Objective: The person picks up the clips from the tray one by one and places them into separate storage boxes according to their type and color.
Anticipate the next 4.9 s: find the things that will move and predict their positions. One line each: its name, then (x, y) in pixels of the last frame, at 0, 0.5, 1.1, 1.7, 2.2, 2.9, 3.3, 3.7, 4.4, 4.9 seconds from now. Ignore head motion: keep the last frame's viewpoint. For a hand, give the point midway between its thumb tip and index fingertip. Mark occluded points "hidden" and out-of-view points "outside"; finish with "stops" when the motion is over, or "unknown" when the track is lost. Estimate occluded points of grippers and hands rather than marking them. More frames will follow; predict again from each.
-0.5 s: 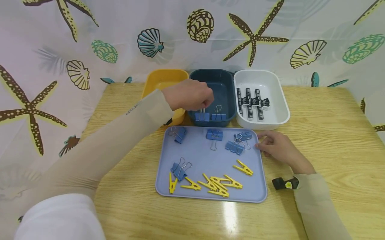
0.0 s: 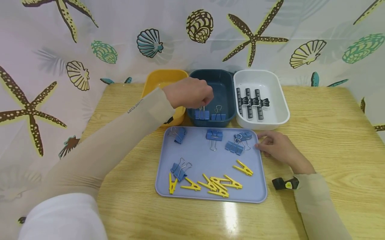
blue binder clip: (202, 114) (202, 112) (201, 109) (200, 106) (201, 105) (201, 104) stops
left hand: (203, 104) (202, 101) (201, 98) (199, 95) (201, 94) stops

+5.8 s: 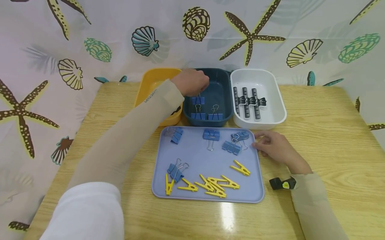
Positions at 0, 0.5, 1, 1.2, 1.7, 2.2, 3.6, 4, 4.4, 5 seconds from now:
blue binder clip: (198, 100) (198, 104) (198, 106) (198, 107) stops
left hand: (200, 91) (201, 96) (201, 99) (202, 100) (201, 101) (201, 102) (199, 101) (197, 100) (195, 99) (192, 102)

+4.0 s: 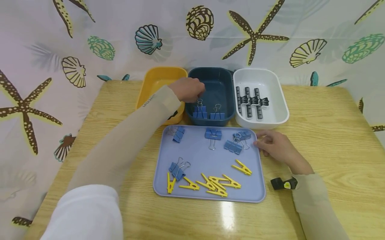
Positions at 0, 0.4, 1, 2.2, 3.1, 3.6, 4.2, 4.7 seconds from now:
left hand: (199, 99) (198, 98) (195, 101) (188, 111) (181, 119) (176, 121) (175, 126) (177, 126)

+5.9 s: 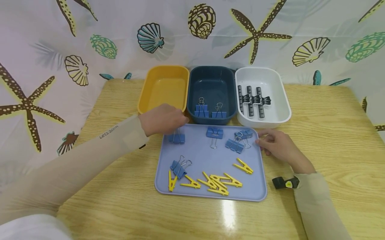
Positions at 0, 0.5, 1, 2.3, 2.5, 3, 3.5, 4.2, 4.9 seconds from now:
blue binder clip: (176, 137) (179, 137) (181, 135) (186, 126) (188, 124) (189, 121) (192, 119) (195, 116) (197, 114)
left hand: (180, 125) (184, 125) (187, 123) (191, 116) (192, 114) (194, 112) (195, 110) (198, 107) (200, 103)

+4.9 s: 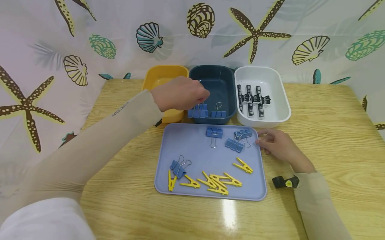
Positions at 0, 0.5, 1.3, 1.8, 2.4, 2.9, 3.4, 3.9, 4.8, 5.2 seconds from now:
blue binder clip: (196, 113) (199, 112) (202, 109) (204, 108) (207, 107) (208, 105) (207, 103) (208, 101) (211, 99) (213, 99)
left hand: (199, 103) (201, 101) (205, 100) (207, 97) (211, 96) (212, 95) (211, 92) (210, 90) (214, 89) (215, 89)

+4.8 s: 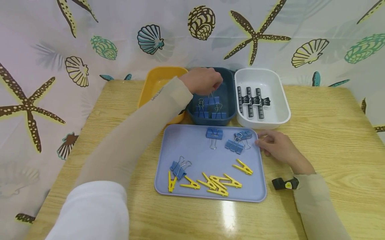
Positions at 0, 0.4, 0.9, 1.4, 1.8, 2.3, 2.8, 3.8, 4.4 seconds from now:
blue binder clip: (211, 101) (213, 100) (214, 100) (216, 102) (218, 105) (218, 107) stops
left hand: (215, 90) (216, 90) (217, 90) (218, 93) (220, 96) (221, 98) stops

